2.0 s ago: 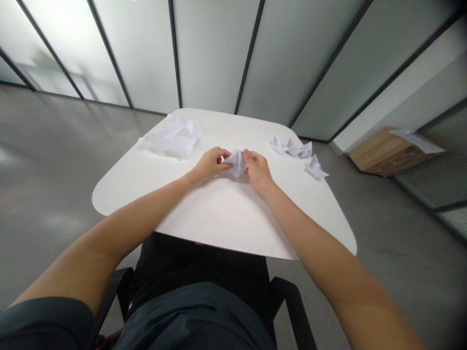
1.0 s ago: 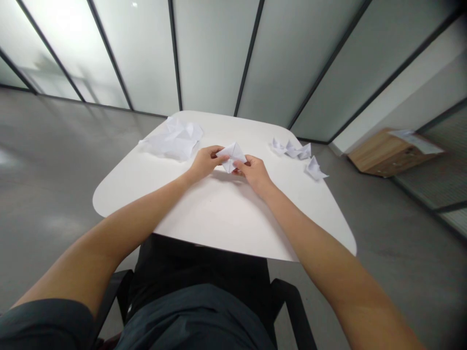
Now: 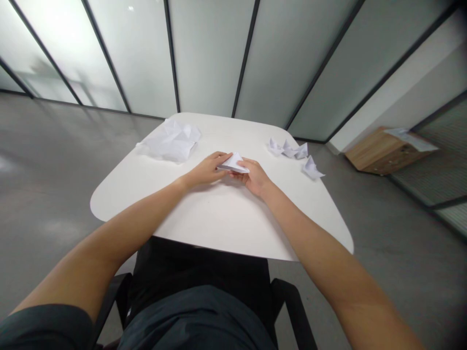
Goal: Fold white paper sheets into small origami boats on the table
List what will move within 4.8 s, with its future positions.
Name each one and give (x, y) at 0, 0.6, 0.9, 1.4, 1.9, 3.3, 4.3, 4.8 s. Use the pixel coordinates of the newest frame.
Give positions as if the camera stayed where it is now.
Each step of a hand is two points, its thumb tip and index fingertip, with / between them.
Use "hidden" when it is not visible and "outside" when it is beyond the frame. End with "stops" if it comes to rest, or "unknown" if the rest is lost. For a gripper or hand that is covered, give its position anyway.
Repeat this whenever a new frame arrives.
left hand: (226, 171)/(235, 154) (228, 166)/(231, 153) (229, 157)/(227, 160) (225, 170)/(228, 155) (223, 159)/(220, 156) (219, 162)/(227, 147) (230, 166)/(231, 163) (230, 167)/(229, 165)
right hand: (235, 163)/(232, 161) (242, 152)/(236, 158) (239, 160)/(238, 161) (240, 159)/(241, 160) (238, 163)/(235, 163) (240, 162)/(233, 149) (233, 162)/(234, 152) (230, 166)/(230, 157)

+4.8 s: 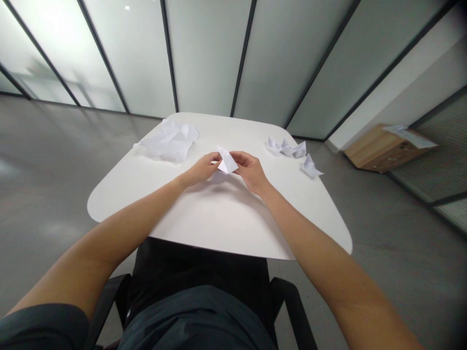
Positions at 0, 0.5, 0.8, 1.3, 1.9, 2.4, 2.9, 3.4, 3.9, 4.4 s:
creased white origami paper sheet: (227, 162) (234, 159) (233, 158) (232, 166) (231, 167) (233, 171) (233, 165) (239, 157) (238, 158) (237, 150)
left hand: (228, 166)/(227, 164) (229, 162)/(223, 163) (224, 155)/(220, 159) (230, 164)/(229, 164) (231, 166)/(229, 167) (232, 158)/(229, 167) (234, 150)/(236, 160) (236, 155)/(237, 159) (233, 150)/(233, 162) (217, 141)/(215, 150)
right hand: (227, 165)/(227, 156) (234, 159)/(235, 154) (237, 158)/(240, 155) (229, 162)/(231, 159) (235, 152)/(233, 161) (230, 153)/(232, 167) (241, 145)/(239, 157) (246, 149)/(243, 158) (248, 146)/(243, 158) (263, 139)/(259, 154)

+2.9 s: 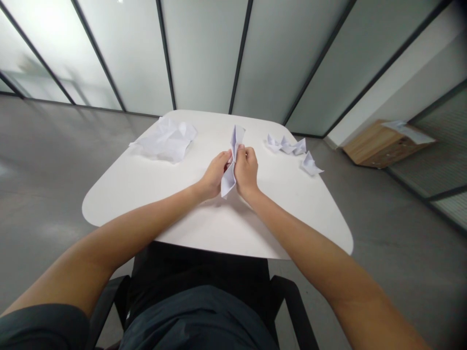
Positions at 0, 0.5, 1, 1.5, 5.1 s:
creased white origami paper sheet: (232, 163) (238, 155) (237, 157) (236, 148) (148, 123)
left hand: (233, 148)/(235, 159) (235, 153)/(236, 158) (232, 148)/(232, 161) (215, 139)/(214, 148) (144, 126)/(140, 123)
right hand: (240, 143)/(238, 156) (245, 147)/(242, 156) (247, 144)/(243, 156) (263, 137)/(258, 152) (256, 159)/(255, 161)

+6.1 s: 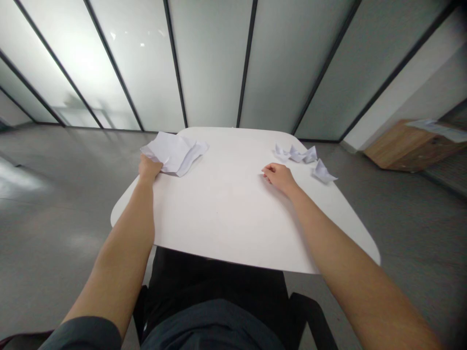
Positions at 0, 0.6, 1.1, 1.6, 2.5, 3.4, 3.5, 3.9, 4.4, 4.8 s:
creased white origami paper sheet: (166, 150) (175, 152) (176, 152) (173, 154) (168, 155) stops
white origami paper boat: (323, 174) (323, 174) (323, 174) (312, 169) (240, 181) (237, 182) (237, 182) (235, 182) stops
left hand: (164, 167)/(151, 155) (170, 169)/(154, 153) (168, 153)/(163, 146) (193, 174)/(189, 163) (195, 168)/(187, 158) (228, 180)/(229, 180) (228, 182)/(229, 181) (233, 183)/(230, 180) (231, 182)/(229, 178) (228, 183)/(227, 181)

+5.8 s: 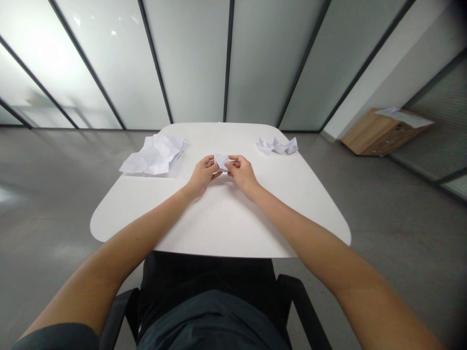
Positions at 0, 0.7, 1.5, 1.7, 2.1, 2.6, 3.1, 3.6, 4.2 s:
left hand: (222, 165)/(222, 158) (220, 170)/(224, 163) (218, 168)/(222, 158) (220, 167)/(221, 157) (225, 169)/(224, 156) (223, 168)/(220, 158) (224, 168)/(218, 167) (222, 173)/(223, 163) (226, 169)/(224, 169)
right hand: (225, 164)/(227, 159) (218, 164)/(217, 162) (221, 171)/(217, 163) (225, 166)/(219, 162) (230, 167)/(226, 158) (224, 164)/(225, 160) (226, 162)/(229, 161) (228, 170)/(229, 169) (229, 162)/(230, 164)

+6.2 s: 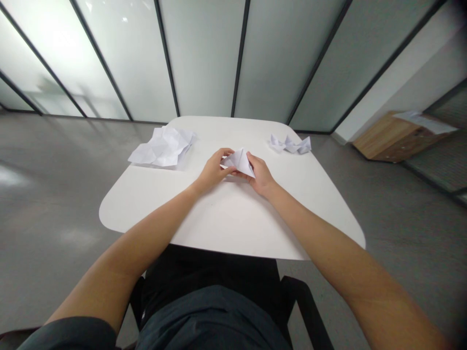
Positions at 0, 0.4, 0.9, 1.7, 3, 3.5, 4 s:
white origami paper boat: (240, 163) (243, 161) (240, 167) (236, 171) (233, 160) (230, 161) (238, 164)
left hand: (237, 169)/(234, 154) (235, 162)/(232, 159) (229, 164)/(232, 153) (231, 163)/(231, 160) (230, 165)/(228, 152) (225, 163)/(227, 159) (226, 168)/(232, 144)
right hand: (247, 149)/(239, 157) (249, 150)/(242, 154) (247, 155)/(247, 161) (238, 167)/(240, 159) (244, 153)/(239, 160) (240, 155)/(239, 160) (245, 148)/(233, 159)

